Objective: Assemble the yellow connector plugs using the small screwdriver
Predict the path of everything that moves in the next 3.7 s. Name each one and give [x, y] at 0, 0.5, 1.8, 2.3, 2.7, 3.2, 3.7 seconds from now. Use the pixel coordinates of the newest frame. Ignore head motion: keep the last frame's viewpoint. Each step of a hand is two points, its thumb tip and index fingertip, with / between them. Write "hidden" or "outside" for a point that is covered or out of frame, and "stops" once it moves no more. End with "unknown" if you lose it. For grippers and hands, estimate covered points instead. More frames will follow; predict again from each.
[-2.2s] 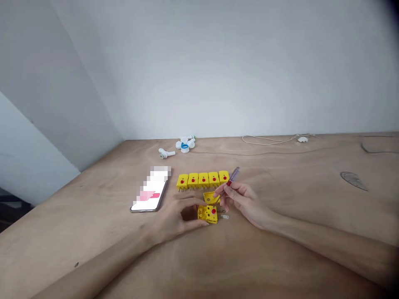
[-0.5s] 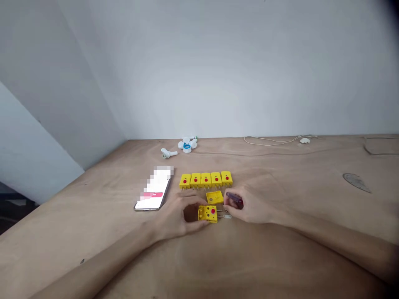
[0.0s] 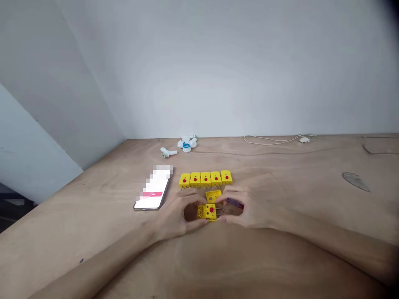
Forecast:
yellow plug base shell: [207, 212] [208, 214] [208, 214] [204, 215] [205, 222] [205, 225] [212, 221]
small square yellow inner cover: [211, 211] [213, 207] [201, 198] stops
red-button switch with metal prongs: [212, 210] hidden [212, 212] [207, 212] [207, 215] stops
left hand: [207, 221]/[209, 210] [210, 224]/[210, 208] [197, 194]/[194, 200] [200, 203]/[194, 213] [200, 218]/[190, 225] [197, 221]/[201, 221] [204, 225]/[198, 227]
right hand: [220, 220]/[215, 207] [218, 218]/[213, 206] [222, 216]/[218, 212] [218, 215]/[212, 211] [220, 206]/[219, 210] [221, 201]/[219, 207] [221, 201]/[222, 208]

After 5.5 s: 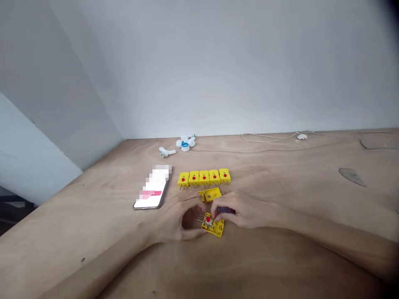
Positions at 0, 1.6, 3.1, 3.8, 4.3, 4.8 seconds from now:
small screwdriver with purple and red handle: [224, 210] [227, 201] [234, 196] [241, 206] [238, 212] [237, 212]
yellow plug base shell: [213, 225] [210, 221] [214, 217] [212, 216] stops
red-button switch with metal prongs: [208, 221] [205, 218] [209, 215] stops
left hand: [206, 230]/[205, 218] [204, 229]/[202, 216] [202, 218]/[206, 224] stops
right hand: [217, 218]/[215, 222] [220, 208]/[219, 211] [239, 184]/[236, 194] [238, 206]/[241, 210] [237, 214]/[240, 220] [234, 213]/[237, 221]

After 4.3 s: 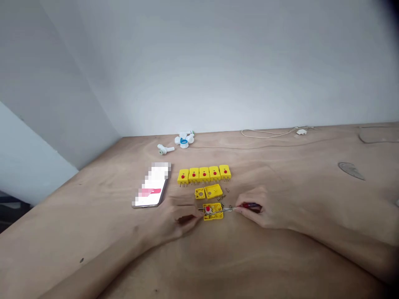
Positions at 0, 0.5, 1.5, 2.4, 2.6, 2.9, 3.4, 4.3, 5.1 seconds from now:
small screwdriver with purple and red handle: [239, 208] [238, 208] [238, 198] [240, 195] [242, 192] [247, 185] [242, 184] [250, 204] [248, 204]
left hand: [201, 215]/[206, 222] [201, 214]/[206, 221] [201, 216]/[206, 218] [210, 200]/[220, 200] [208, 206]/[210, 206] [209, 221]/[203, 209] [202, 214]/[200, 221] [206, 214]/[203, 222] [206, 202]/[204, 206]
right hand: [238, 210]/[241, 216] [235, 209]/[238, 217] [235, 199]/[237, 204] [236, 196]/[240, 203] [237, 192]/[239, 199] [240, 183]/[239, 184] [239, 183]/[237, 186] [241, 191]/[247, 212] [238, 193]/[244, 214]

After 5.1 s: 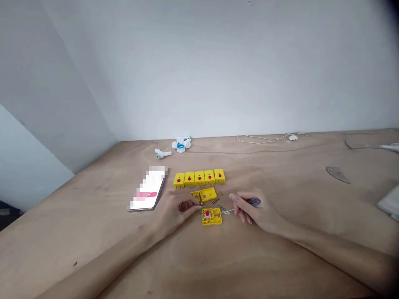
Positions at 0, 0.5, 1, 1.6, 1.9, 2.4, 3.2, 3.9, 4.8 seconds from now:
red-button switch with metal prongs: [207, 214] [207, 214] [206, 214] [205, 218] [206, 220] [211, 224] [211, 223] [211, 224] [207, 219]
left hand: [201, 205]/[199, 210] [198, 208]/[198, 214] [205, 224]/[207, 213] [204, 228]/[202, 222] [199, 224]/[203, 222] [206, 235]/[208, 221] [205, 236]/[204, 224] [205, 236]/[204, 224] [209, 227]/[204, 222]
right hand: [231, 196]/[237, 217] [231, 197]/[237, 217] [233, 196]/[236, 210] [235, 194]/[237, 206] [235, 193]/[236, 206] [232, 195]/[235, 212] [231, 204]/[238, 216] [227, 202]/[237, 217] unknown

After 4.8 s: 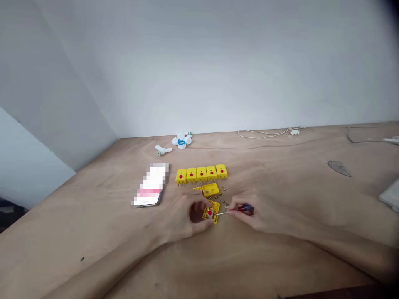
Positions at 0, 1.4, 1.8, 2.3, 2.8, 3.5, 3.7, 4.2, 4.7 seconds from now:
small screwdriver with purple and red handle: hidden [230, 215] [229, 214] [229, 208] [232, 216] [230, 221] [229, 207] [228, 199] [229, 191]
red-button switch with metal prongs: [209, 213] hidden [207, 212] [196, 196] [202, 200] stops

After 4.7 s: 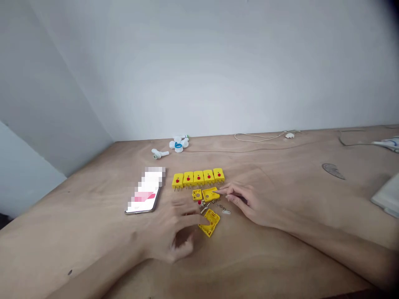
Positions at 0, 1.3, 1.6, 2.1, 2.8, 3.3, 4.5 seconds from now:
small screwdriver with purple and red handle: [227, 195] [240, 174] [242, 180] [239, 182] [237, 193] [237, 201] [232, 201]
left hand: [190, 236]/[211, 230] [199, 211]/[199, 209] [199, 208]/[199, 205] [203, 207]/[207, 205] [190, 220]/[193, 192] [191, 227]/[195, 195] [190, 225]/[191, 194]
right hand: [229, 197]/[224, 200] [236, 178]/[230, 180] [236, 178]/[235, 188] [232, 180]/[231, 169] [236, 194]/[228, 183] [232, 195]/[226, 191] [204, 206]/[205, 202]

